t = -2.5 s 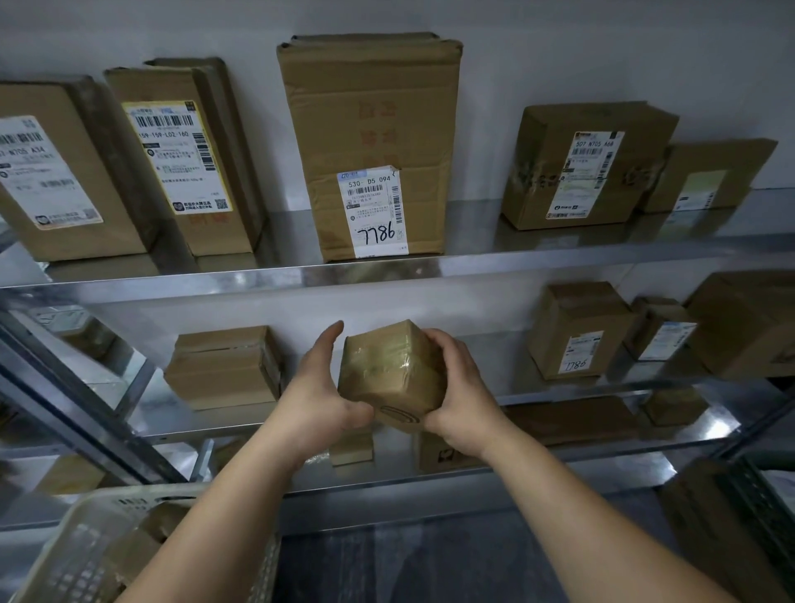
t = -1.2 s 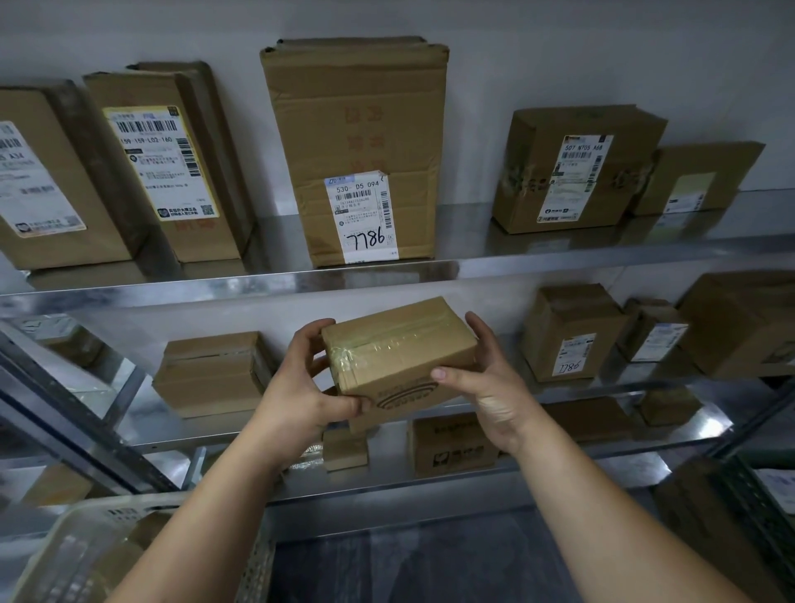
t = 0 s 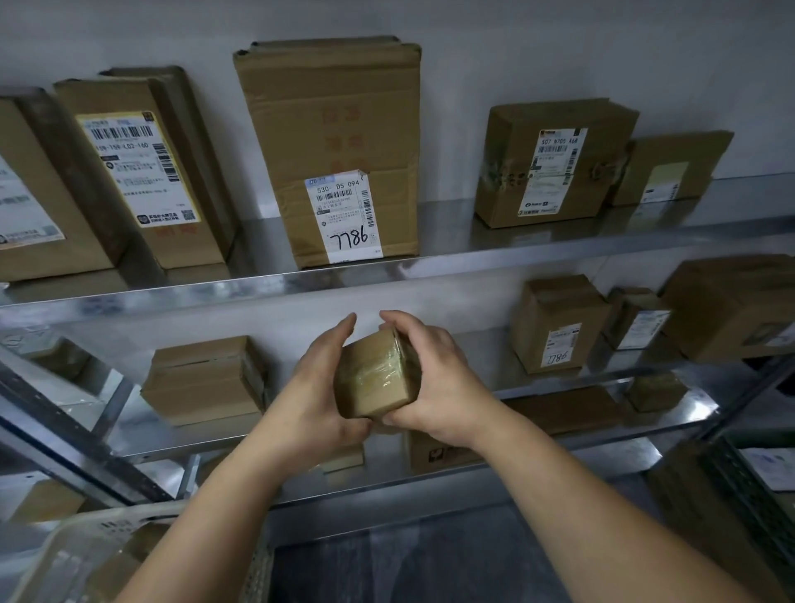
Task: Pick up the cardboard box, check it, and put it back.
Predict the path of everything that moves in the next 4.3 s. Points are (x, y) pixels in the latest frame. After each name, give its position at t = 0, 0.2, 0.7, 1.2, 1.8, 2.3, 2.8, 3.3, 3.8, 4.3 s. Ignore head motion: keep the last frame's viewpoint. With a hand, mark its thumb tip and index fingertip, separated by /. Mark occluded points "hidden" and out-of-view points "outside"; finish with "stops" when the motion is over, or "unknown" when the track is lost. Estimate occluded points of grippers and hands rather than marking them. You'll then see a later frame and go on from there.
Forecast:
small cardboard box with oval logo: (378, 375) (379, 374) (377, 370) (369, 371) (382, 359) (371, 359) (378, 355) (401, 353) (400, 356) (380, 382)
left hand: (374, 425)/(352, 314) (367, 423)/(346, 321) (342, 406)/(341, 350) (318, 361)/(331, 375) (381, 441)/(374, 339) (371, 414)/(333, 326) (363, 424)/(333, 330) (377, 432)/(315, 312) (416, 429)/(368, 321) (370, 452)/(340, 318)
right hand: (380, 419)/(382, 311) (380, 419)/(395, 301) (411, 377)/(439, 312) (421, 340)/(422, 349) (399, 339)/(413, 350) (452, 315)/(434, 345) (440, 335)/(400, 375) (444, 334)/(437, 336) (384, 384)/(407, 322) (382, 417)/(390, 340)

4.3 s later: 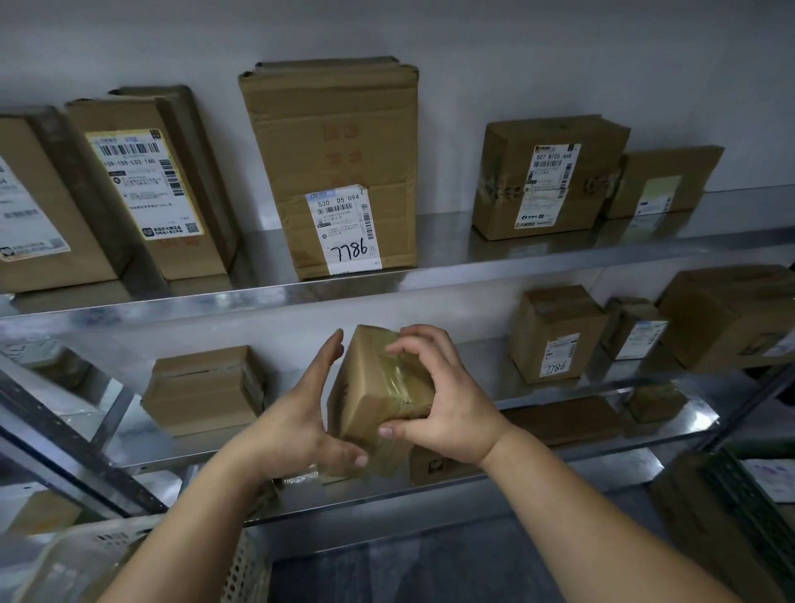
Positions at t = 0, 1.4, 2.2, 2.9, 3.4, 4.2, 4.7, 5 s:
small cardboard box with oval logo: (379, 392) (385, 380) (365, 371) (383, 377) (385, 374) (369, 370) (383, 381) (368, 380)
left hand: (368, 463)/(340, 328) (349, 381)/(321, 363) (367, 438)/(305, 327) (334, 372)/(289, 341) (361, 443)/(329, 341) (349, 434)/(313, 349) (382, 462)/(307, 345) (390, 437)/(325, 330)
right hand: (380, 427)/(388, 350) (420, 372)/(394, 378) (384, 339)/(397, 318) (429, 360)/(424, 341) (449, 333)/(424, 339) (430, 335)/(422, 342) (369, 390)/(417, 315) (344, 420)/(387, 319)

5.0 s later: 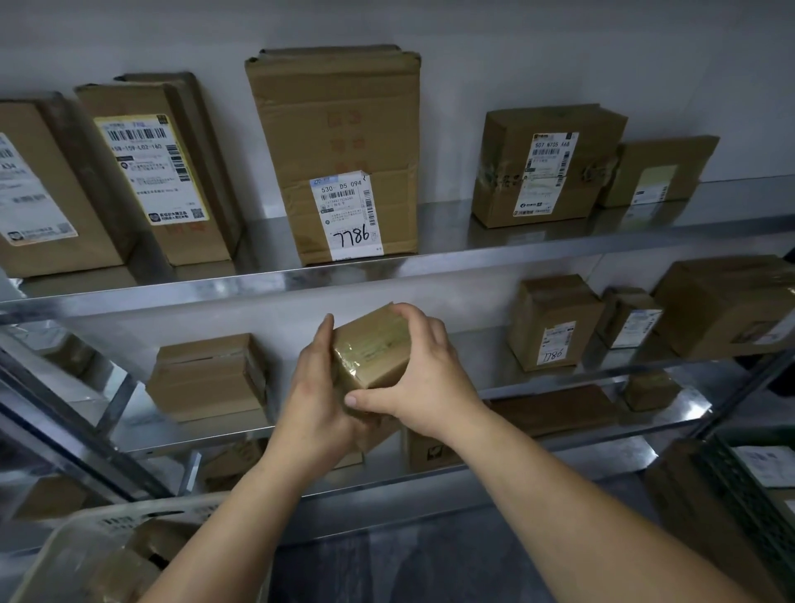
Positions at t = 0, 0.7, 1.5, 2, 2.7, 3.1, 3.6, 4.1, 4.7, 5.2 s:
small cardboard box with oval logo: (371, 361) (361, 355) (379, 368) (387, 388) (383, 389) (381, 391) (378, 372) (360, 365) (386, 356) (367, 386)
left hand: (392, 414)/(329, 313) (352, 383)/(307, 345) (352, 402)/(289, 318) (388, 418)/(357, 319) (376, 406)/(352, 340) (374, 408)/(349, 337) (379, 422)/(348, 309) (339, 387)/(322, 361) (328, 364)/(331, 374) (309, 339)/(353, 385)
right hand: (348, 398)/(390, 302) (402, 369)/(417, 344) (414, 382)/(427, 318) (405, 400)/(397, 310) (406, 402)/(409, 339) (404, 406)/(408, 343) (390, 408)/(383, 323) (413, 356)/(442, 310) (400, 404)/(429, 319) (389, 410)/(394, 335)

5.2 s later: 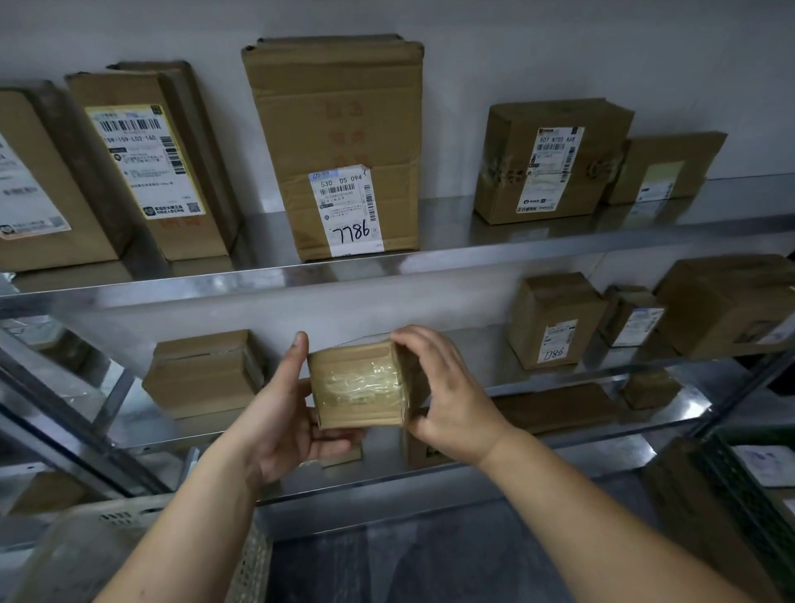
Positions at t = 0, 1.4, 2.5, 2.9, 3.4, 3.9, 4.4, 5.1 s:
small cardboard box with oval logo: (366, 385) (359, 417) (383, 357) (368, 385) (392, 375) (375, 380) (354, 372) (386, 345)
left hand: (307, 338)/(352, 384) (346, 388)/(335, 308) (354, 400)/(338, 340) (363, 384)/(370, 303) (368, 394)/(340, 345) (351, 403)/(326, 358) (324, 329)/(339, 348) (348, 316)/(367, 328)
right hand: (388, 410)/(394, 334) (373, 413)/(359, 339) (416, 348)/(433, 307) (371, 413)/(364, 311) (390, 381)/(387, 356) (394, 351)/(409, 337) (378, 324)/(373, 346) (402, 318)/(407, 325)

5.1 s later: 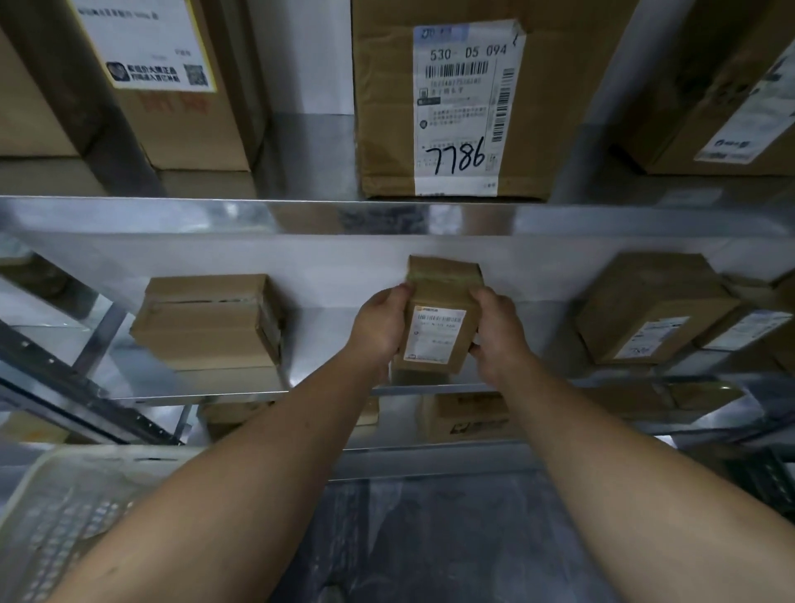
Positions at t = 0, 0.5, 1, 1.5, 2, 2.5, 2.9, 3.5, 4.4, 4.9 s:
plain taped cardboard box: (207, 322) (207, 322) (207, 322) (207, 322) (207, 322) (213, 324) (202, 328) (230, 425) (324, 488) (255, 410)
left hand: (404, 279)/(425, 298) (412, 293)/(424, 301) (413, 297)/(425, 310) (414, 289)/(428, 311) (262, 260)/(274, 261) (127, 302)/(134, 304) (95, 309)/(131, 316) outside/(47, 414) outside/(140, 524) (187, 512)/(86, 446)
right hand: (471, 288)/(471, 297) (467, 298)/(472, 306) (470, 299)/(472, 309) (472, 293)/(480, 302) (331, 310)/(343, 289) (223, 324)/(255, 306) (211, 321)/(240, 307) (245, 397)/(300, 345) (403, 446)/(407, 384) (333, 502)/(364, 425)

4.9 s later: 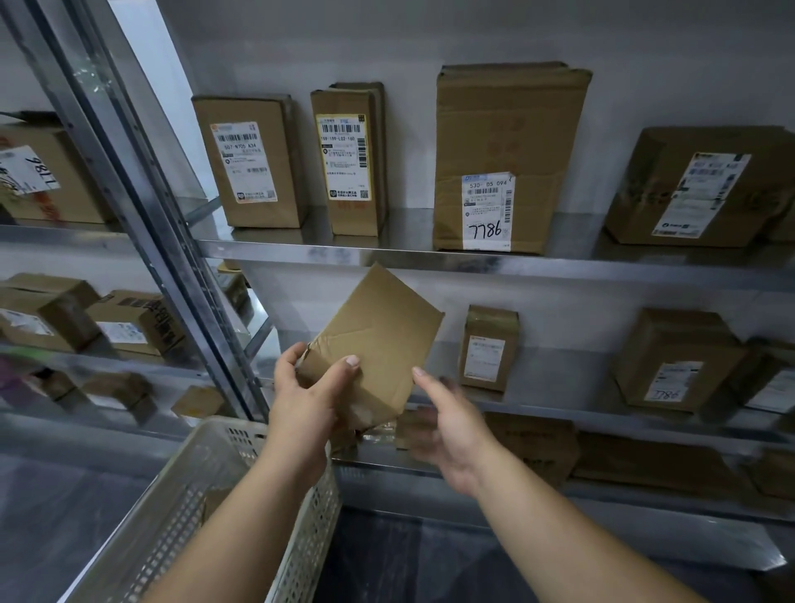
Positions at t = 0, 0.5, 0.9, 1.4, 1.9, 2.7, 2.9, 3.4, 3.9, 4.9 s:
plain taped cardboard box: (370, 347) (377, 357) (397, 369) (394, 380) (390, 398) (392, 384) (387, 372) (394, 374) (397, 372) (369, 361)
left hand: (352, 356)/(309, 337) (355, 365)/(319, 351) (325, 339)/(319, 334) (339, 328)/(352, 347) (335, 332)/(348, 368) (392, 437)/(369, 319) (369, 422)/(347, 317) (359, 414)/(341, 359) (356, 406)/(330, 339) (308, 344)/(322, 364)
right hand: (408, 363)/(424, 372) (392, 381)/(381, 384) (401, 436)/(429, 354) (410, 442)/(442, 351) (426, 416)/(444, 340) (424, 397)/(397, 321) (422, 395)/(403, 300) (410, 379)/(420, 338) (402, 402)/(442, 319) (446, 323)/(431, 336)

